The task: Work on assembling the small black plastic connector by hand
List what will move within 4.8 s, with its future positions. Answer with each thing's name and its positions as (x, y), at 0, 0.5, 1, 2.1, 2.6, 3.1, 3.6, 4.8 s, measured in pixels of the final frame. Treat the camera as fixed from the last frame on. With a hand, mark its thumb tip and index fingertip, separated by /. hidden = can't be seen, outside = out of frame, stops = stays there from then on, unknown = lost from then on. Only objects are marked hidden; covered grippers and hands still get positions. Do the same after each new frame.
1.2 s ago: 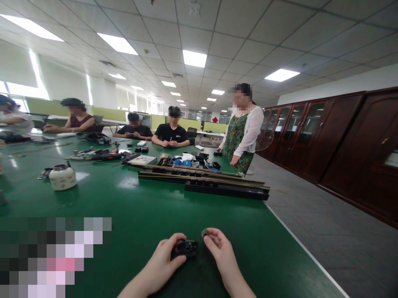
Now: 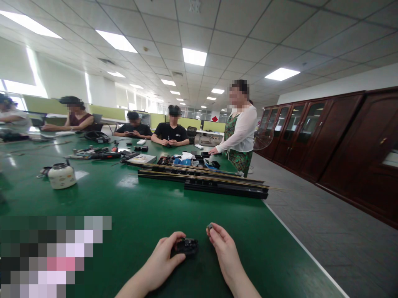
small gray wheel: (209, 228) (209, 227) (207, 229) (188, 244) (189, 245) stops
right hand: (212, 229)/(210, 224) (212, 229)/(211, 224) (209, 231)/(207, 226) (192, 256)/(188, 248) (194, 257)/(187, 250) (196, 255)/(192, 235) (197, 254)/(193, 237) (194, 255)/(190, 246)

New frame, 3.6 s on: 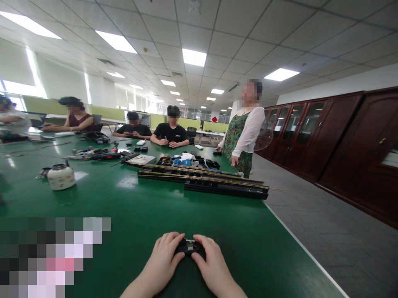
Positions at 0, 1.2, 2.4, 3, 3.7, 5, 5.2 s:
small gray wheel: (190, 247) (190, 248) (190, 249) (191, 247) (208, 228) (213, 226) (212, 227)
right hand: (197, 255)/(193, 238) (194, 256)/(190, 247) (195, 258)/(189, 250) (196, 253)/(192, 244) (210, 231)/(210, 223) (215, 228)/(213, 223) (214, 228)/(213, 223)

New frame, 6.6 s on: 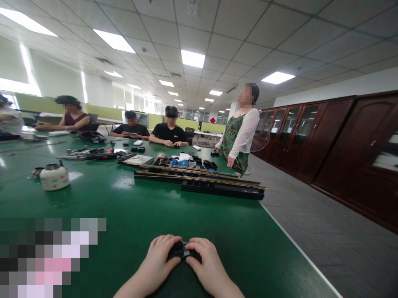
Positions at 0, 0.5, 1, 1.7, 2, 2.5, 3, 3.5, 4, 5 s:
right hand: (190, 258)/(184, 250) (190, 259)/(185, 250) (191, 261)/(186, 245) (192, 258)/(188, 241) (192, 256)/(188, 243) (193, 255)/(188, 242) (195, 253)/(189, 241) (190, 261)/(188, 242) (187, 263)/(184, 249) (193, 251)/(190, 242)

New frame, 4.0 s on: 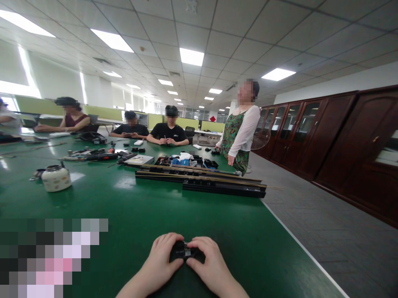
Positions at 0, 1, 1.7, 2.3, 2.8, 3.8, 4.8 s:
small gray wheel: (188, 252) (192, 245) (205, 229) (207, 228) (207, 228) (190, 244) (189, 246)
left hand: (177, 261)/(184, 243) (177, 259)/(183, 243) (177, 257)/(184, 237) (178, 257)/(184, 240) (178, 256)/(185, 239) (178, 257)/(184, 240) (179, 252)/(184, 236)
right hand: (190, 262)/(187, 248) (195, 250)/(193, 241) (206, 232)/(206, 224) (211, 228)/(208, 223) (209, 228)/(207, 224) (194, 251)/(191, 241) (195, 256)/(191, 238)

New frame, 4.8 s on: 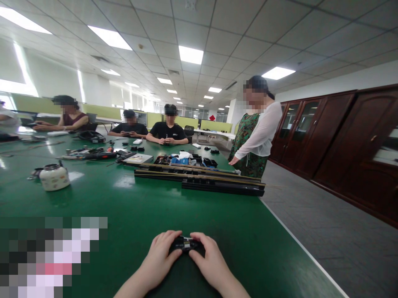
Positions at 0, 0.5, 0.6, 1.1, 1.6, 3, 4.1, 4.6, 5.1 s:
small gray wheel: (187, 243) (187, 243) (187, 243) (187, 241) (188, 241) (187, 245) (204, 226) (206, 224) (207, 224)
right hand: (193, 253)/(190, 236) (193, 250)/(190, 237) (193, 249)/(191, 236) (193, 246)/(191, 235) (193, 246)/(192, 236) (190, 254)/(187, 244) (205, 229)/(204, 222) (209, 227)/(207, 220) (209, 226)/(208, 221)

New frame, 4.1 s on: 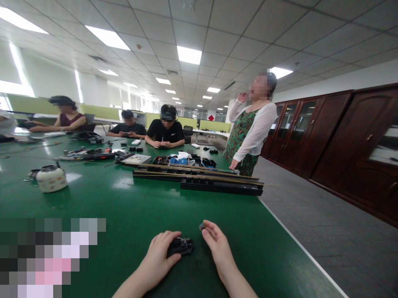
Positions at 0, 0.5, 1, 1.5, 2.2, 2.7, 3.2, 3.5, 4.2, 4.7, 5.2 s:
small gray wheel: (202, 226) (205, 223) (205, 223) (202, 226) (186, 240) (185, 248) stops
right hand: (203, 228)/(203, 222) (207, 226)/(206, 220) (208, 225)/(206, 220) (204, 228)/(203, 224) (189, 244)/(189, 236) (187, 255)/(182, 246) (190, 253)/(186, 239) (188, 251)/(184, 245) (193, 252)/(189, 235) stops

